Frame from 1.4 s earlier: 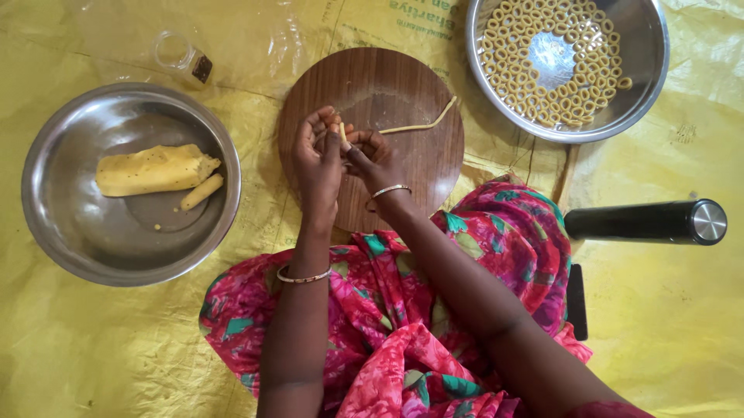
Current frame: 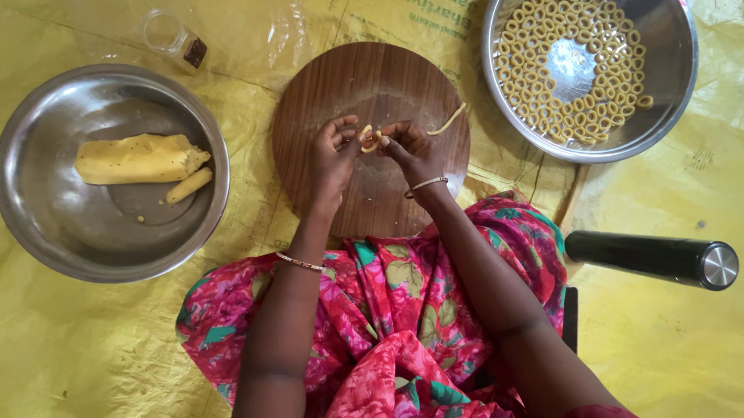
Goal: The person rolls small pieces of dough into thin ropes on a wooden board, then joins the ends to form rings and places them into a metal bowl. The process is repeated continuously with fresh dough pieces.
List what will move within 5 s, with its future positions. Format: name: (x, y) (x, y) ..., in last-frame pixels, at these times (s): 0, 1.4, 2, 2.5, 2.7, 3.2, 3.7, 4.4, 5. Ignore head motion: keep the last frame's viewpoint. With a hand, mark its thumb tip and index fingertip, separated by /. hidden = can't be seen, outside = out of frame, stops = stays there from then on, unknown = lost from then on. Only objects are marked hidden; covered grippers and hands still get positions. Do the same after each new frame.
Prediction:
thin dough rope: (435, 132) (361, 139) (364, 149) (365, 153) (366, 153) (365, 154) (367, 154) (358, 140) (357, 140)
small dough ring: hidden hidden (364, 132) (369, 140) (368, 141) (370, 140) (369, 142) (372, 176) (373, 173)
left hand: (360, 136)/(357, 120) (364, 141)/(359, 117) (358, 126)/(356, 119) (364, 130)/(366, 127) (365, 132)/(363, 126) (368, 134)/(363, 120) (366, 131)/(363, 120) (364, 167)/(371, 167) (368, 155)/(377, 160)
right hand: (385, 138)/(384, 133) (376, 147)/(372, 135) (379, 135)/(376, 129) (378, 137)/(376, 133) (379, 137)/(376, 133) (378, 136)/(375, 133) (380, 136)/(376, 132) (392, 125)/(392, 113) (387, 131)/(386, 122)

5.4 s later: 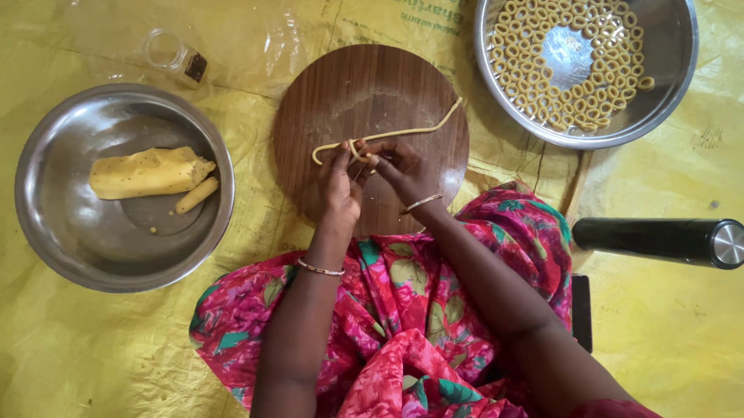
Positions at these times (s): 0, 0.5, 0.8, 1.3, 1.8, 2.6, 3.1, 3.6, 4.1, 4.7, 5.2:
thin dough rope: (374, 137) (430, 131) (431, 133) (429, 133) (388, 137) (434, 135) (435, 134) (369, 142) (366, 144) (374, 141) (364, 125)
small dough ring: hidden hidden (370, 145) (375, 146) (373, 145) (369, 143) (368, 143) (372, 164) (406, 181) stops
left hand: (344, 147)/(349, 146) (363, 133)/(360, 125) (368, 136)/(371, 131) (375, 142)/(372, 135) (363, 141)/(357, 135) (362, 132)/(365, 133) (360, 133)/(361, 129) (369, 160)/(372, 158) (382, 166)/(389, 167) (352, 135)/(353, 129) (364, 132)/(365, 129)
right hand: (374, 161)/(372, 151) (382, 139)/(383, 130) (379, 143)/(382, 137) (383, 140)/(373, 127) (378, 142)/(378, 135) (375, 142)/(375, 136) (375, 142)/(374, 135) (386, 130)/(386, 114) (391, 129)/(391, 119) (389, 140)/(387, 137) (385, 141)/(385, 134)

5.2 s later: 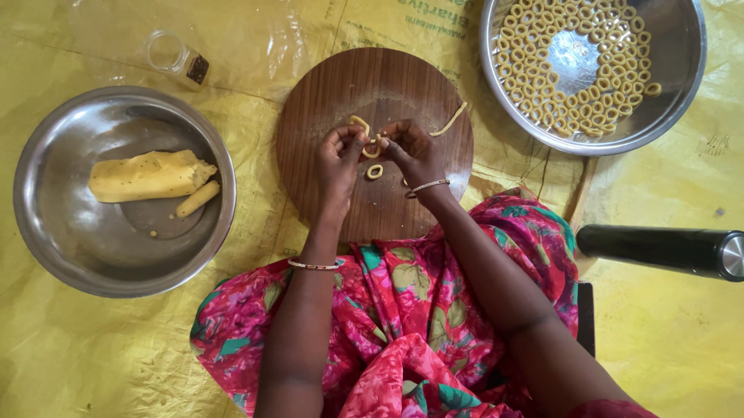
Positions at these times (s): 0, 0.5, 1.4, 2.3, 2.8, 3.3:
thin dough rope: (363, 124) (372, 124) (429, 136) (432, 135) (441, 132) (440, 133)

